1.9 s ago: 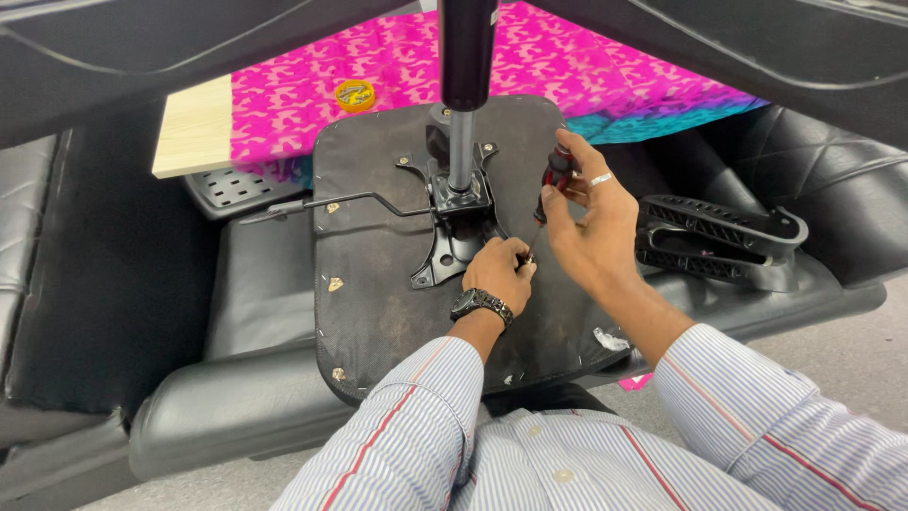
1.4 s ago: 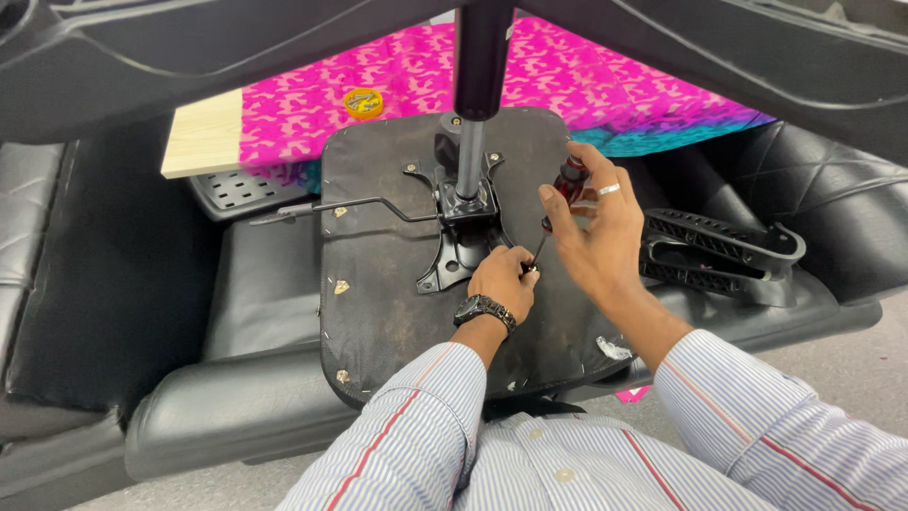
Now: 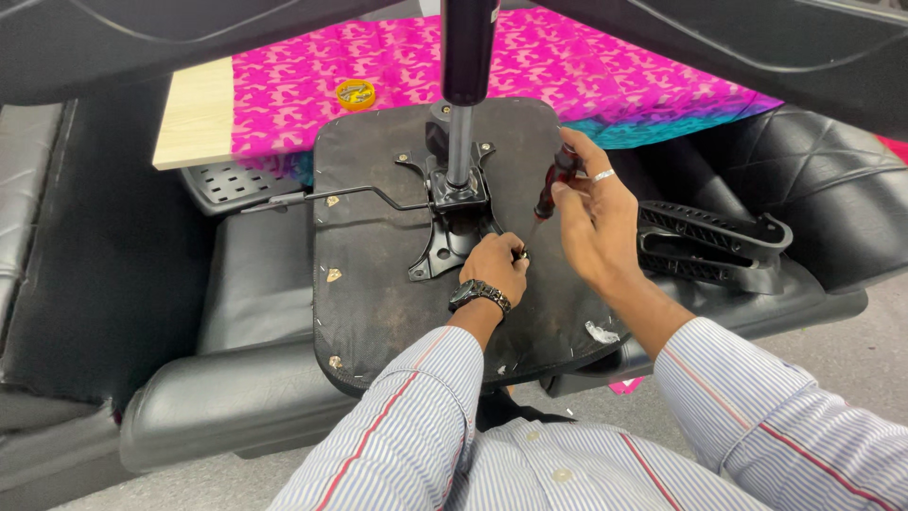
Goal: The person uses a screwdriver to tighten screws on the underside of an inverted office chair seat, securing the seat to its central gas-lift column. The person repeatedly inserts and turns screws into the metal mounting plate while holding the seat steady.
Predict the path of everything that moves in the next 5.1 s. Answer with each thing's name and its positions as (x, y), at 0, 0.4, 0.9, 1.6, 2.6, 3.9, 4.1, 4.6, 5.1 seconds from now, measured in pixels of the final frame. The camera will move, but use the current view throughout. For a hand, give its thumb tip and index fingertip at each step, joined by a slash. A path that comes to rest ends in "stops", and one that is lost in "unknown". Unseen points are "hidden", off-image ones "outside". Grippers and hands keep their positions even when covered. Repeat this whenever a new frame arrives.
red and black screwdriver: (550, 192) (551, 192) (545, 191) (582, 183) (553, 184) (548, 182) (554, 174) (566, 160) (571, 164)
yellow lid holding screws: (355, 94) (355, 94) (355, 94) (355, 94) (355, 94) (355, 94) (355, 94) (351, 66) (345, 71)
left hand: (525, 261)/(521, 253) (528, 257)/(518, 252) (532, 258)/(516, 258) (532, 261)/(521, 259) (536, 260)/(516, 260) (371, 152)/(372, 150) (365, 118)/(345, 114) (368, 87)/(350, 78) (365, 81)/(343, 80)
right hand: (552, 185)/(563, 133) (547, 188)/(567, 136) (535, 185)/(552, 129) (589, 164)/(617, 108) (547, 176)/(575, 132) (553, 167)/(564, 121) (560, 160)/(571, 117) (581, 147)/(594, 105) (592, 143)/(604, 105)

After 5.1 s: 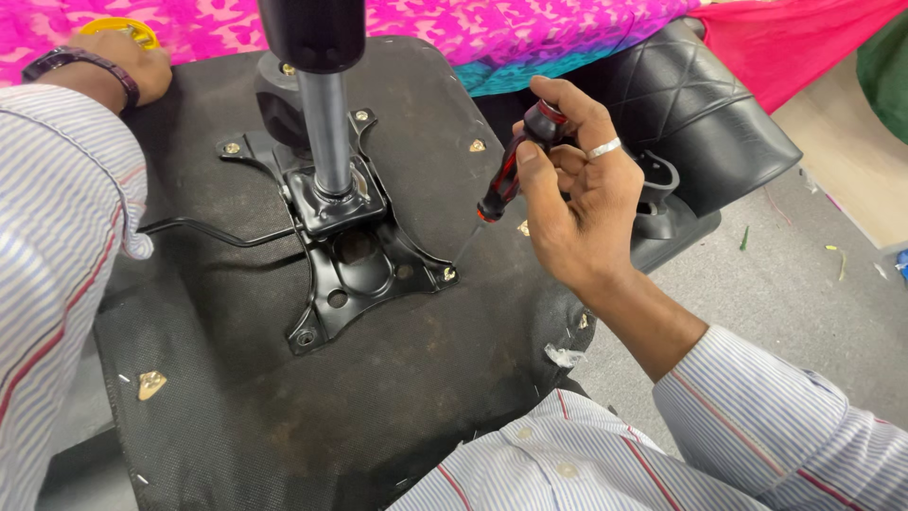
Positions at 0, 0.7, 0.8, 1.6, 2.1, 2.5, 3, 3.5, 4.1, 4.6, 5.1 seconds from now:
red and black screwdriver: (508, 176) (506, 177) (505, 177) (495, 201) (495, 213) (492, 220) (487, 218) (474, 228) (465, 222) (463, 226) (457, 233)
yellow lid holding screws: (118, 40) (148, 34) (151, 30) (160, 108) (264, 338) (326, 352) (257, 301) stops
left hand: (165, 49)/(128, 49) (170, 39)/(121, 43) (173, 38)/(120, 38) (223, 161)/(170, 137) (322, 410)/(264, 371) (371, 430)/(318, 394) (307, 368)/(255, 342) (438, 303)/(421, 290) (441, 283)/(430, 274) stops
right hand: (533, 145)/(543, 89) (530, 142)/(539, 79) (531, 142)/(541, 82) (514, 165)/(525, 112) (515, 175)/(529, 128) (512, 185)/(525, 138) (509, 183)/(521, 134) (466, 215)/(490, 138) (448, 210)/(461, 140) (460, 214)/(463, 144) (442, 225)/(455, 160)

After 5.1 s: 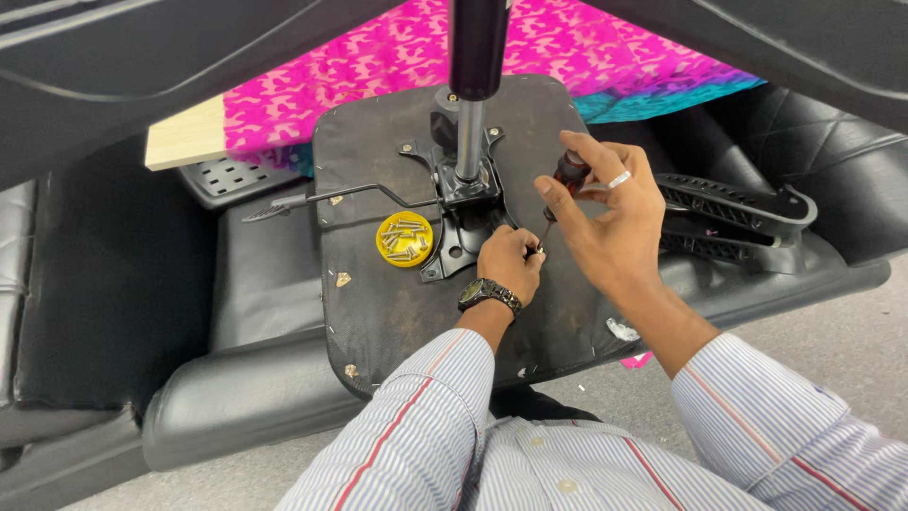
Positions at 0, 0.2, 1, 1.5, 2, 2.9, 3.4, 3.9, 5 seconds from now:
red and black screwdriver: (560, 192) (561, 192) (551, 196) (559, 201) (555, 202) (567, 194) (571, 189) (577, 188) (593, 218)
silver screw: (539, 250) (541, 253) (539, 257) (543, 258) (542, 259) (544, 254) (545, 255) (547, 254) (413, 236)
left hand: (541, 255)/(535, 250) (542, 258)/(537, 250) (541, 261)/(536, 252) (541, 263)/(534, 254) (543, 263)/(534, 255) (547, 258)/(536, 251) (551, 259)/(536, 254) (552, 255)/(539, 253) (429, 230)/(413, 225)
right hand: (550, 185)/(567, 135) (561, 183)/(573, 130) (536, 188)/(550, 135) (546, 191)/(556, 140) (542, 195)/(552, 143) (557, 186)/(570, 133) (563, 181)/(576, 124) (578, 171)/(596, 109) (588, 177)/(599, 135)

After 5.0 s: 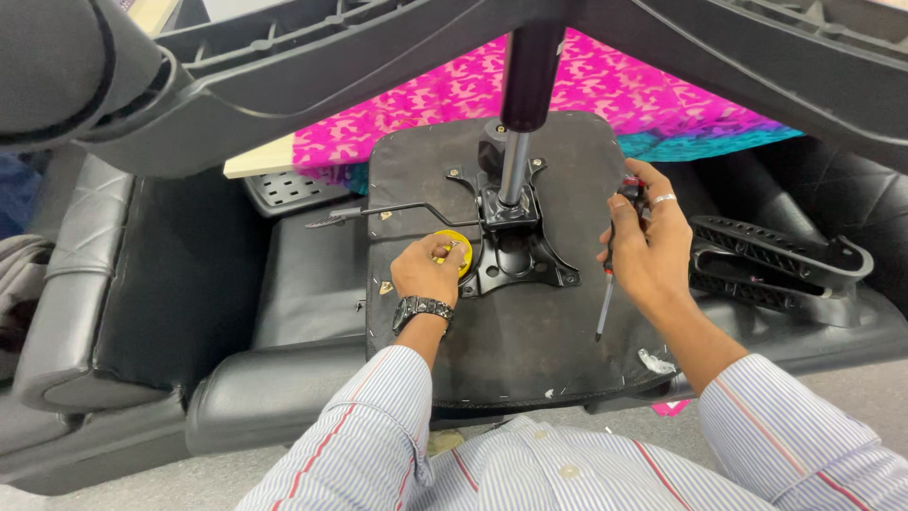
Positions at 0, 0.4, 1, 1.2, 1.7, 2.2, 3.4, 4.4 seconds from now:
red and black screwdriver: (617, 240) (606, 254) (579, 253) (574, 250) (542, 249) (311, 267) (354, 309) (276, 281)
office chair seat with column and base: (508, 247) (508, 247) (508, 247) (508, 247) (508, 247) (506, 260) (530, 243) (571, 267)
left hand: (462, 245)/(448, 241) (441, 251)/(438, 245) (567, 286)/(567, 312) (562, 276)/(561, 298) (548, 281)/(525, 312) (337, 278)/(364, 312) (400, 325)/(398, 349) (353, 276)/(346, 283)
right hand: (614, 202)/(626, 164) (606, 216)/(618, 179) (591, 217)/(607, 204) (579, 227)/(610, 201) (558, 230)/(582, 201) (490, 150)/(518, 147) (507, 76)/(563, 72) (548, 43)/(580, 60)

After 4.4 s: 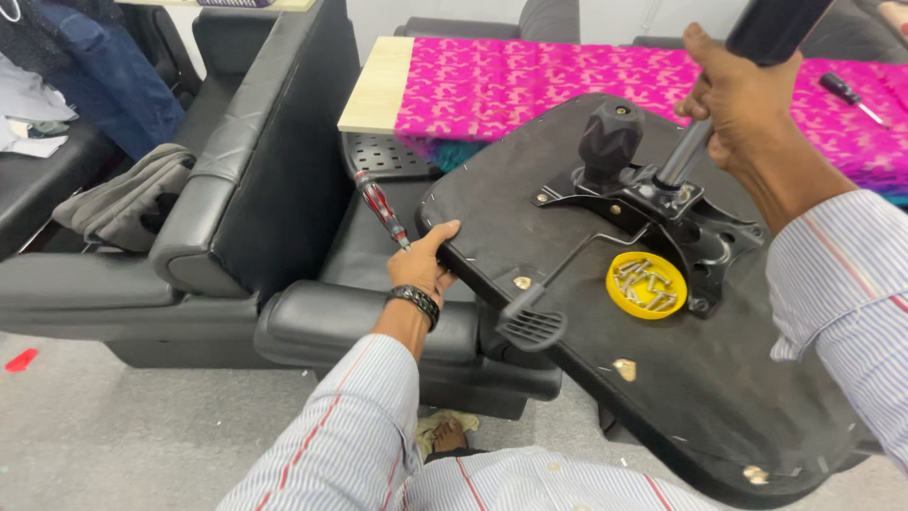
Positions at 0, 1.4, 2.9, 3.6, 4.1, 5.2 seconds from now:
red and black screwdriver: (387, 216) (407, 323) (431, 296) (400, 322) (410, 332) (369, 332)
office chair seat with column and base: (667, 253) (592, 232) (623, 200) (591, 234) (571, 227) (563, 223)
left hand: (453, 225)/(442, 234) (474, 326)/(456, 334) (460, 295)/(472, 327) (475, 307)/(451, 340) (486, 323)/(461, 354) (431, 309)/(425, 321)
right hand: (693, 32)/(720, 52) (593, 98)/(631, 102) (631, 44)/(655, 39) (575, 85)/(606, 90) (539, 93)/(573, 99) (537, 98)/(568, 99)

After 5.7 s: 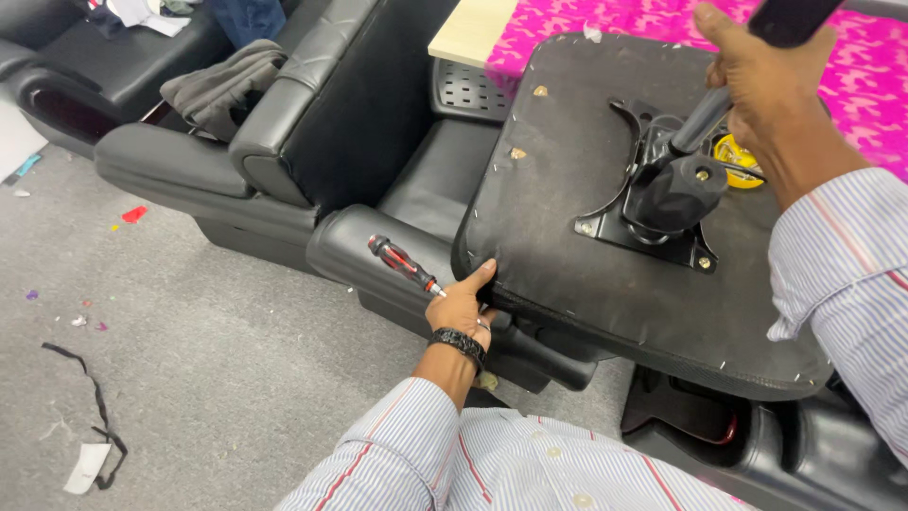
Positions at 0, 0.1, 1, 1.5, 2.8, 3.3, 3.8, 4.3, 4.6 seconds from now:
red and black screwdriver: (413, 270) (411, 263) (426, 262) (428, 250) (734, 324) (837, 285) (845, 281) (817, 262) (832, 234)
yellow lid holding screws: (741, 160) (741, 160) (741, 160) (764, 156) (827, 165) stops
office chair seat with column and base: (655, 199) (654, 201) (653, 195) (670, 200) (738, 199) stops
left hand: (489, 268)/(475, 269) (489, 261)/(475, 261) (494, 267)/(483, 271) (487, 263)/(473, 298) (702, 358)/(669, 365) (707, 305)/(686, 281) (751, 334)/(726, 279) (727, 338)/(713, 280) (718, 339)/(706, 284)
right hand: (706, 21)/(791, 8) (712, 21)/(781, 11) (684, 84)/(716, 56) (725, 151)/(771, 125) (741, 313)/(749, 312) (828, 279)/(901, 280) (822, 276)/(893, 271) (791, 263)/(872, 241) (802, 233)/(881, 183)

